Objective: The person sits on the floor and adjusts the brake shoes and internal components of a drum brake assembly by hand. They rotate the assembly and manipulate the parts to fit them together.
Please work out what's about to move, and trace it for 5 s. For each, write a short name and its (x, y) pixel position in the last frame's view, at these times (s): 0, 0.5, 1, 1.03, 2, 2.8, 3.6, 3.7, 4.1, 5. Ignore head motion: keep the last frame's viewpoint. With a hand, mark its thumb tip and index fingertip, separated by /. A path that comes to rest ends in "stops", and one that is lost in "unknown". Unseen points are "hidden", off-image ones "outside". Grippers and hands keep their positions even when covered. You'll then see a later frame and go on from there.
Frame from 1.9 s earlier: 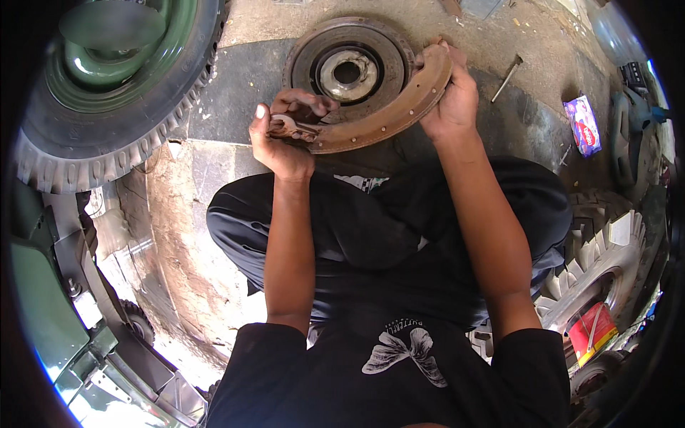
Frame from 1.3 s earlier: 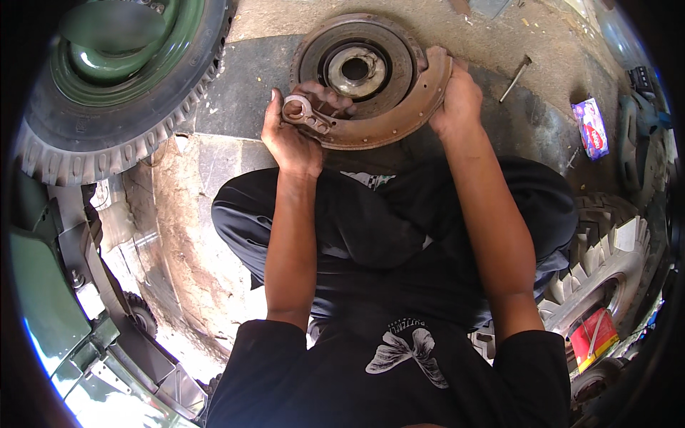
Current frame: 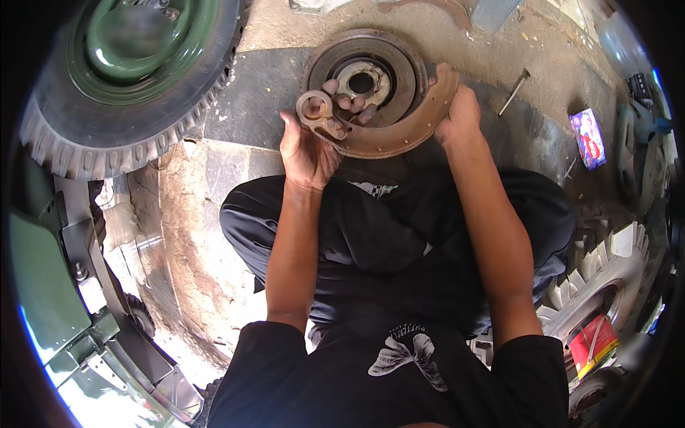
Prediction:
rusty curved brake shoe: (398, 137) (391, 107) (332, 128) (330, 129) (355, 128) (361, 131) (362, 133) stops
small reddish sandpaper piece: hidden (431, 79) (416, 89) (416, 88) (415, 100) (370, 103) (373, 104) (384, 124) (385, 123) (372, 88)
left hand: (266, 115)/(331, 85) (412, 177)/(404, 154) (420, 147)/(392, 136) (419, 145)/(391, 136) (338, 109)/(322, 104) (340, 76)/(342, 78) (343, 77)/(343, 78) stops
right hand: (443, 68)/(437, 70) (431, 74)/(428, 73) (415, 71)/(412, 70) (414, 70)/(411, 70) (397, 100)/(404, 99) (361, 114)/(367, 107) (364, 114)/(369, 107) (368, 124)/(374, 116) (368, 123)/(374, 116) (362, 101)/(370, 98)

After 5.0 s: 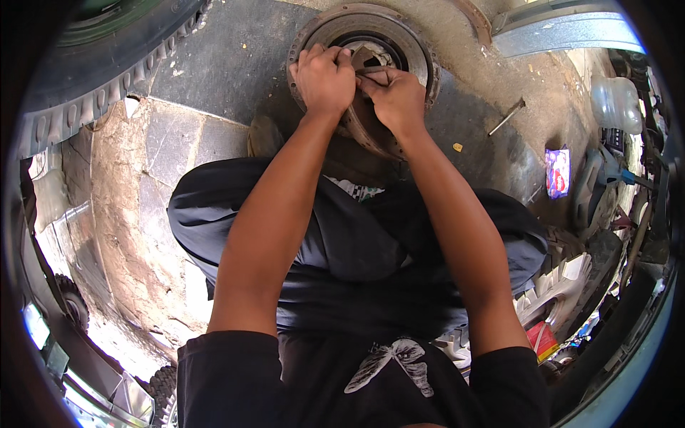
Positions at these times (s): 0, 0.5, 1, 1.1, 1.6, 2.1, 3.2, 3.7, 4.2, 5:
rusty curved brake shoe: (358, 124) (351, 123) (359, 125) (367, 123) (396, 124) (459, 145) (479, 180) stops
small reddish sandpaper piece: (374, 75) (374, 104) (435, 96) (477, 128) (465, 80) (493, 74) (433, 90) (401, 315) outside (624, 150)
left hand: (344, 52)/(340, 51) (342, 54)/(337, 52) (348, 59)/(334, 51) (352, 59)/(341, 50) (367, 72)/(341, 40) (417, 110)/(422, 99) (391, 144)/(394, 109) (321, 330)/(283, 262) unknown
right hand: (358, 86)/(366, 84) (361, 106)/(367, 104) (421, 102)/(429, 94) (459, 124)/(466, 122) (456, 77)/(463, 71) (483, 67)/(488, 67) (447, 92)/(431, 66) (422, 317)/(417, 246) outside/(574, 376) (625, 200)/(590, 107)

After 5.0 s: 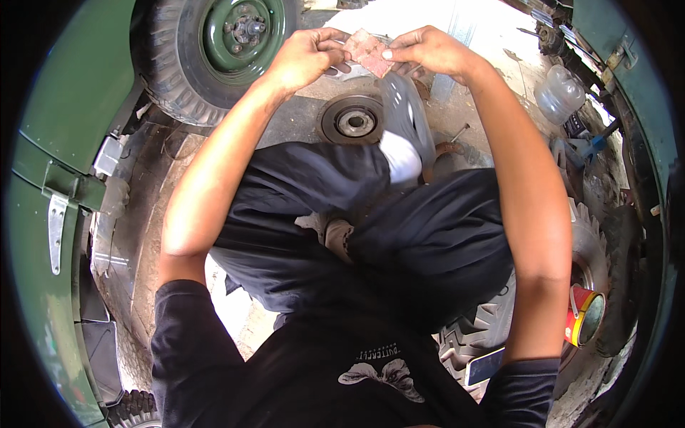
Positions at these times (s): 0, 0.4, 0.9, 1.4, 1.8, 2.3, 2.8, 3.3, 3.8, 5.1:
round metal flywheel: (354, 121) (354, 121) (354, 121) (369, 126) (364, 132) (361, 142) (360, 152) (363, 152) (355, 153) (355, 153)
small reddish sandpaper piece: (369, 52) (378, 70) (422, 88) (435, 99) (405, 116) (407, 120) (407, 120) (405, 128) (403, 97) (414, 162)
left hand: (346, 54)/(348, 40) (354, 70)/(366, 58) (324, 119)/(321, 113) (332, 139)/(320, 137) (329, 126)/(320, 129) (325, 142)/(319, 143) (322, 155)/(313, 152) (327, 159)/(315, 155) (323, 172)/(310, 170) (324, 164)/(307, 151)
right hand: (382, 57)/(386, 58) (392, 81)/(396, 79) (424, 98)/(426, 100) (435, 106)/(435, 108) (396, 116)/(411, 111) (398, 132)/(398, 120) (410, 140)/(410, 131) (409, 130)/(404, 126) (414, 91)/(404, 90) (406, 156)/(408, 159)

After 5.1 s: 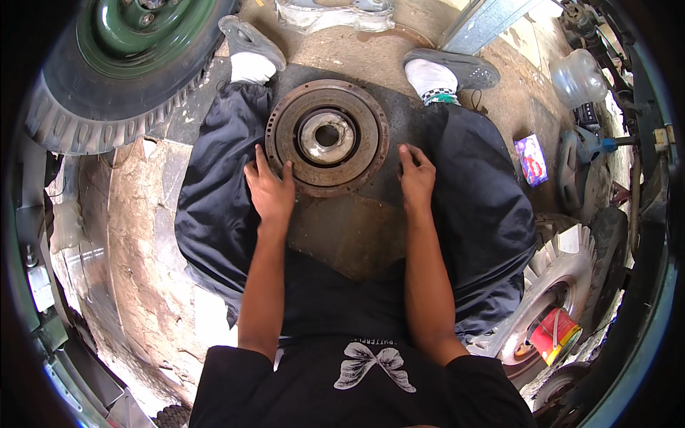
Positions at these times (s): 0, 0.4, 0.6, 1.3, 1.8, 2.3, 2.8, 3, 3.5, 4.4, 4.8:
small reddish sandpaper piece: (410, 156) (399, 140) (396, 162) (404, 156) (399, 129) (401, 145) (400, 146) (397, 118) (396, 123) (385, 108) (388, 105)
left hand: (286, 162)/(261, 147) (343, 137)/(334, 115) (341, 141)/(333, 118) stops
right hand: (399, 147)/(400, 147) (384, 138)/(396, 142) (382, 151)/(394, 156) (386, 147)/(395, 154) (383, 129)/(396, 135) (384, 141)/(394, 148) (381, 135)/(393, 143) (379, 112)/(392, 120) (377, 121)/(392, 126) (367, 107)/(380, 110) (368, 105)/(382, 108)

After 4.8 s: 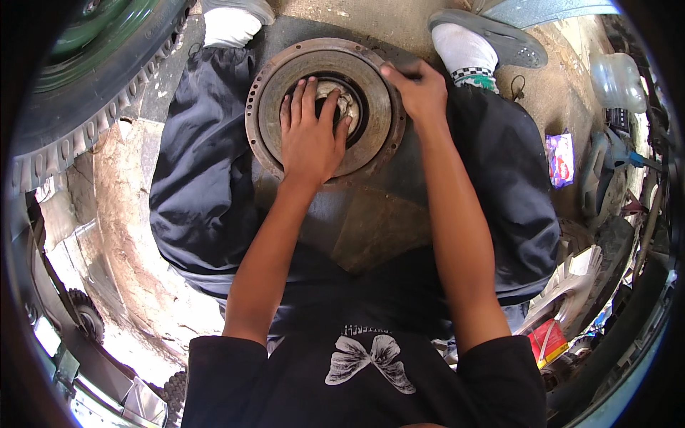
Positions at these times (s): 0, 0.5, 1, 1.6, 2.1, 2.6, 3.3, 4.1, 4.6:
small reddish sandpaper piece: (406, 71) (405, 74) (395, 56) (375, 37) (370, 35) (377, 44) (388, 49) stops
right hand: (380, 68)/(398, 71) (382, 74)/(395, 77) (371, 64)/(386, 63) (354, 43)/(367, 43) (351, 48)/(370, 43) (350, 52)/(371, 50) (363, 54)/(384, 51) (367, 58)/(386, 57) (366, 60)/(381, 57)

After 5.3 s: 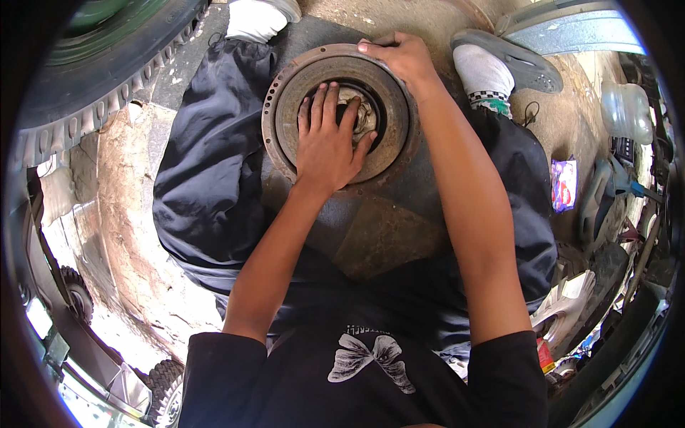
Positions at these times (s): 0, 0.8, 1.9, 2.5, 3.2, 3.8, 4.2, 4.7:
small reddish sandpaper piece: (383, 42) (404, 58) (370, 201) (342, 179) (355, 183) (421, 183) (411, 164) (404, 174)
left hand: (370, 131)/(355, 97) (371, 132)/(354, 97) (348, 191)/(355, 172) (333, 174)/(335, 166) (347, 188)/(350, 179) (349, 158)/(344, 139) (357, 137)/(342, 113) (357, 137)/(340, 114)
right hand: (359, 50)/(375, 48) (380, 63)/(397, 63) (376, 197)/(369, 205) (347, 194)/(349, 181) (352, 192)/(362, 172) (407, 173)/(407, 169) (399, 164)/(412, 160) (394, 171)/(404, 164)

